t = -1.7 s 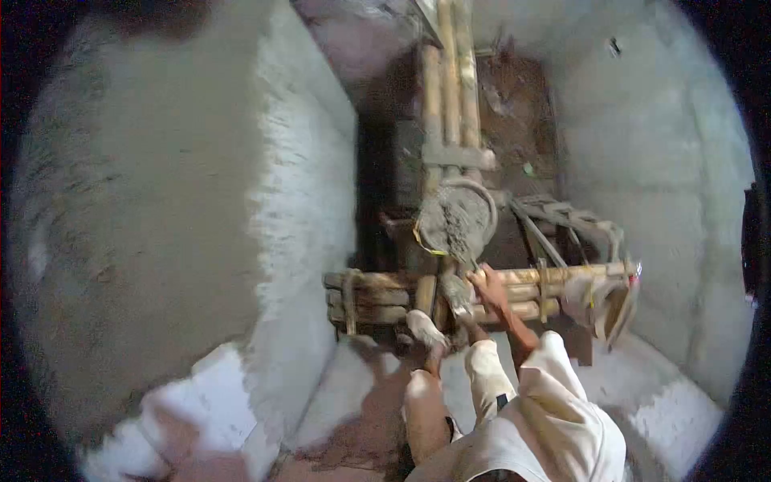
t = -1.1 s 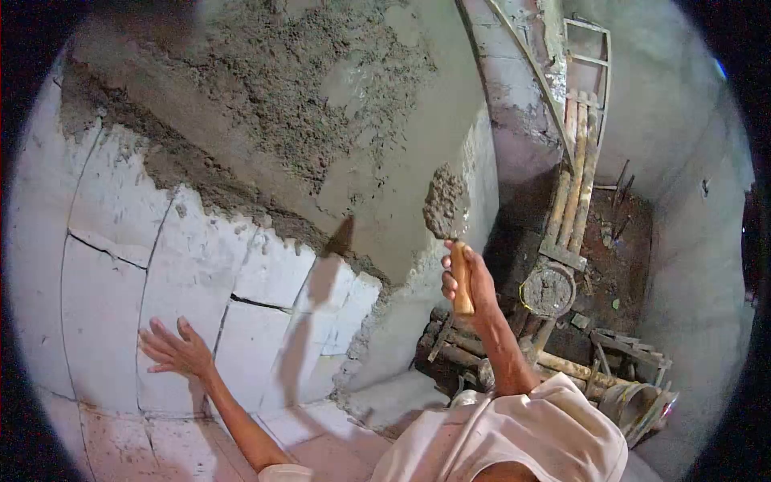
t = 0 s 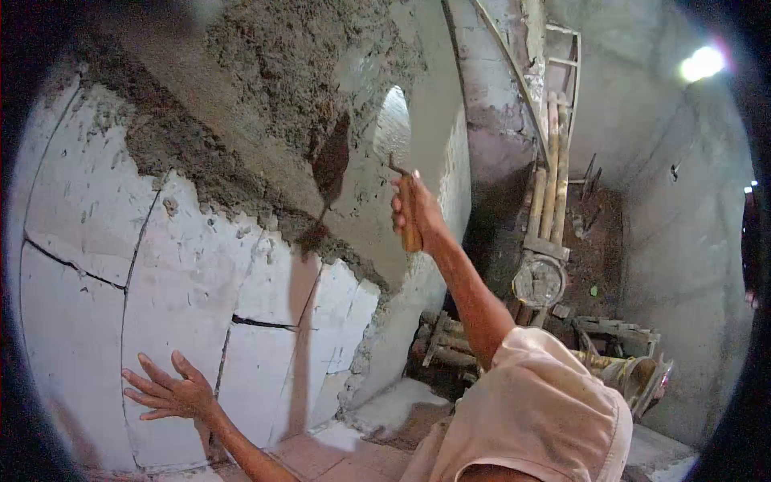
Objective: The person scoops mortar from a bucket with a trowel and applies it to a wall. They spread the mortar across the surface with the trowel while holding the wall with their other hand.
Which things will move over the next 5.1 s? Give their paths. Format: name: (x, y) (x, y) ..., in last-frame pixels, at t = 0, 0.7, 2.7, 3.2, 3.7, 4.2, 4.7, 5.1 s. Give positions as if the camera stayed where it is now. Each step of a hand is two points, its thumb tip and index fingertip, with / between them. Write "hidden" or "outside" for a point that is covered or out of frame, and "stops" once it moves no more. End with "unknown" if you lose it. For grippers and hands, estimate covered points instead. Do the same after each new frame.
metal trowel with wooden handle: (395, 163) (336, 270) hidden hidden (554, 280) (533, 199) (374, 115) (393, 177)
right hand: (415, 170)/(394, 183) (356, 270)/(348, 297) unknown

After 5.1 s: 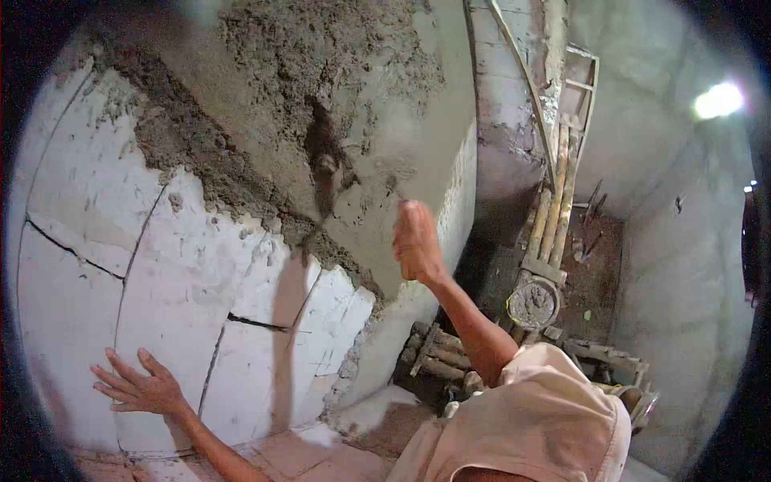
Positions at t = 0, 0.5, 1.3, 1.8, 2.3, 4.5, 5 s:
metal trowel with wooden handle: (401, 193) (302, 213) (300, 250) (349, 134) (341, 213) hidden hidden
right hand: (397, 204)/(389, 208) (319, 213)/(303, 242) (323, 247)/(306, 274) (363, 131)/(345, 158) (367, 208)/(369, 237) unknown

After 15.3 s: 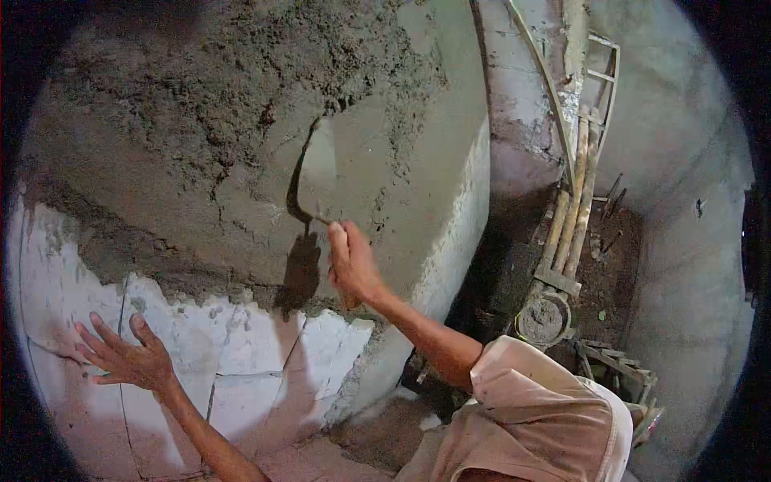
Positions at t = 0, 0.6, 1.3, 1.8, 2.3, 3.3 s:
metal trowel with wooden handle: (322, 211) (388, 88) (311, 211) (391, 99) (289, 259) (350, 288)
left hand: (132, 313)/(91, 309) (128, 307)/(89, 305) (128, 317)/(89, 312) (132, 308)/(91, 304) (132, 318)/(90, 315) (130, 332)/(90, 328)
right hand: (334, 227)/(334, 237) (400, 102)/(409, 108) (336, 225)/(344, 227) (402, 117)/(412, 120) (304, 273)/(314, 274) (358, 294)/(356, 298)

